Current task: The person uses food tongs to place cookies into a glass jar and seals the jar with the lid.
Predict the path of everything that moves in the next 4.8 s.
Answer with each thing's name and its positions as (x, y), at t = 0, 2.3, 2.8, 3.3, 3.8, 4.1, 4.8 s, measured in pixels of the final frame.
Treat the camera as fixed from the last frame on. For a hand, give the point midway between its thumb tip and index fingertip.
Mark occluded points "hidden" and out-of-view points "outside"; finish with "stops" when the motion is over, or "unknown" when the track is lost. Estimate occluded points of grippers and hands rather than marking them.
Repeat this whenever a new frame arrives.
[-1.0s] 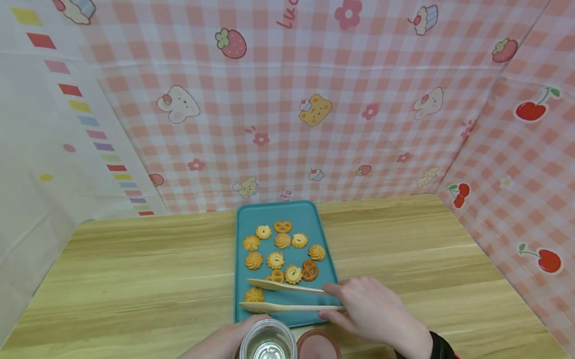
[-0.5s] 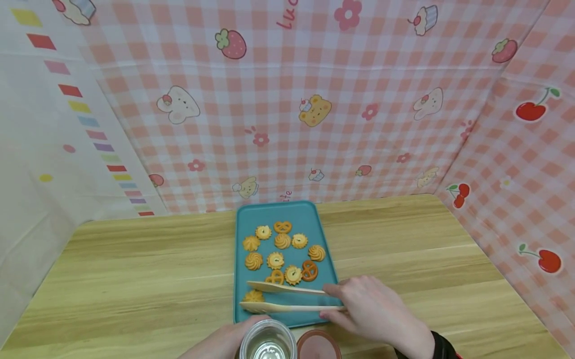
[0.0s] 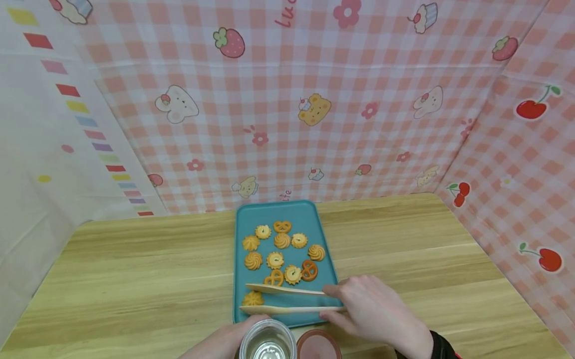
wooden food tongs: (301, 301) (330, 329) (331, 317) (324, 282) (322, 280) (320, 280) (317, 284)
star-shaped ridged cookie: (253, 299) (264, 341) (275, 354) stops
left hand: (272, 340) (320, 334) (274, 340) stops
right hand: (323, 305) (368, 331) (357, 315) (352, 289) (343, 286) (339, 284) (336, 287)

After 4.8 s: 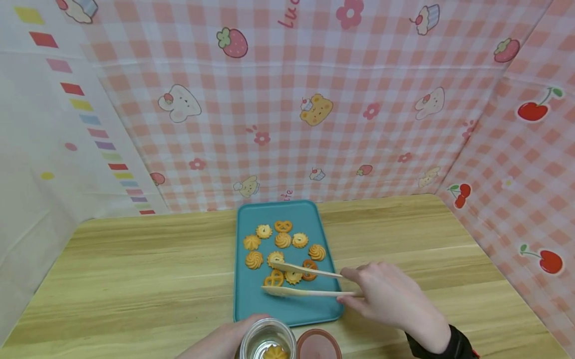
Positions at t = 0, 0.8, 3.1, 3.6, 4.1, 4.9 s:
wooden food tongs: (317, 283) (314, 286) (329, 329) (327, 329) (327, 315) (333, 284)
golden pretzel cookie: (274, 279) (271, 284) (262, 341) (261, 351) stops
right hand: (337, 286) (336, 293) (363, 329) (353, 323) (353, 314) (355, 288)

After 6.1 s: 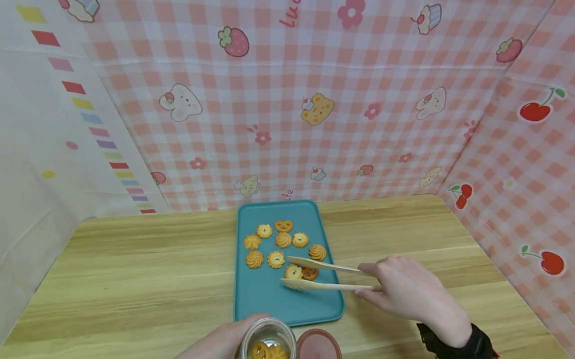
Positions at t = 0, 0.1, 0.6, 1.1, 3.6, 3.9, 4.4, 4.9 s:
wooden food tongs: (335, 277) (335, 277) (332, 278) (330, 280) (331, 310) (336, 290) (344, 276) (349, 273)
pale ring cookie: (294, 272) (294, 272) (291, 274) (287, 276) (260, 346) stops
right hand: (357, 284) (356, 284) (356, 286) (355, 287) (356, 308) (358, 293) (366, 287) (371, 283)

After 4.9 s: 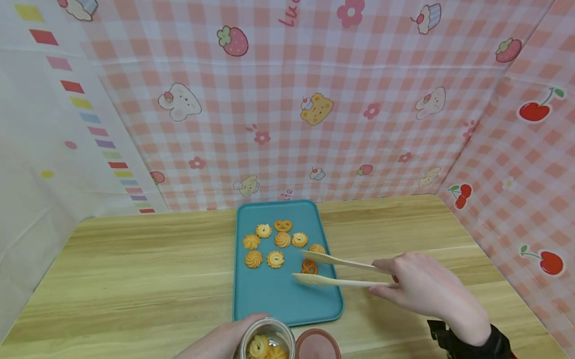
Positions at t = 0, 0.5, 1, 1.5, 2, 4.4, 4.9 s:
wooden food tongs: (349, 273) (349, 273) (348, 274) (346, 274) (341, 276) (337, 323) (335, 307)
dark brown pretzel cookie: (309, 267) (309, 267) (308, 268) (305, 268) (296, 272) (276, 345) (279, 352)
right hand: (371, 283) (371, 283) (370, 283) (367, 284) (364, 285) (360, 319) (358, 305)

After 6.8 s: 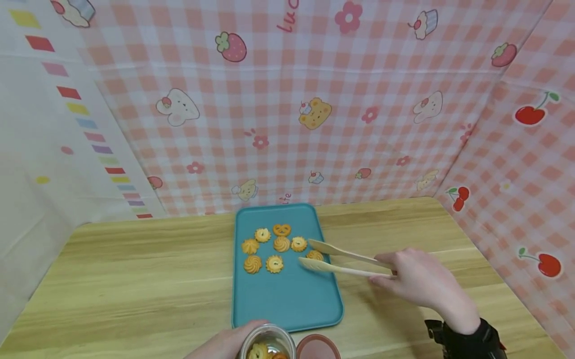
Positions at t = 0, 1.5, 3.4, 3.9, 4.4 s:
wooden food tongs: (350, 263) (346, 269) (331, 330) (331, 333) (331, 317)
golden swirl cookie: (314, 256) (304, 263) (267, 342) (268, 346) (276, 346)
left hand: (272, 340) (273, 341) (321, 340) (271, 340) (273, 341)
right hand: (366, 269) (367, 280) (362, 329) (368, 333) (357, 313)

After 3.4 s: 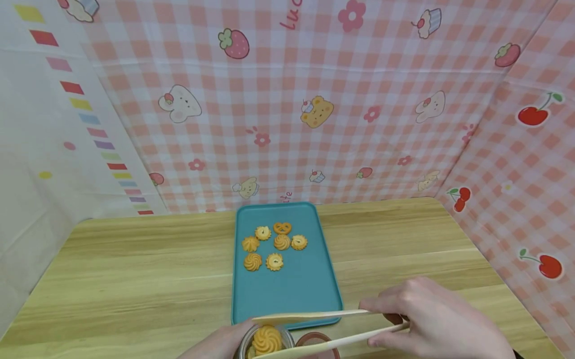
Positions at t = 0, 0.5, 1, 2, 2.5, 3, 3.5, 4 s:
wooden food tongs: (331, 328) (331, 330) (331, 315) (325, 276) (323, 271) (320, 270) stops
left hand: (320, 338) (270, 337) stops
right hand: (362, 327) (367, 331) (357, 311) (345, 283) (340, 279) (337, 279) (333, 278) (331, 275)

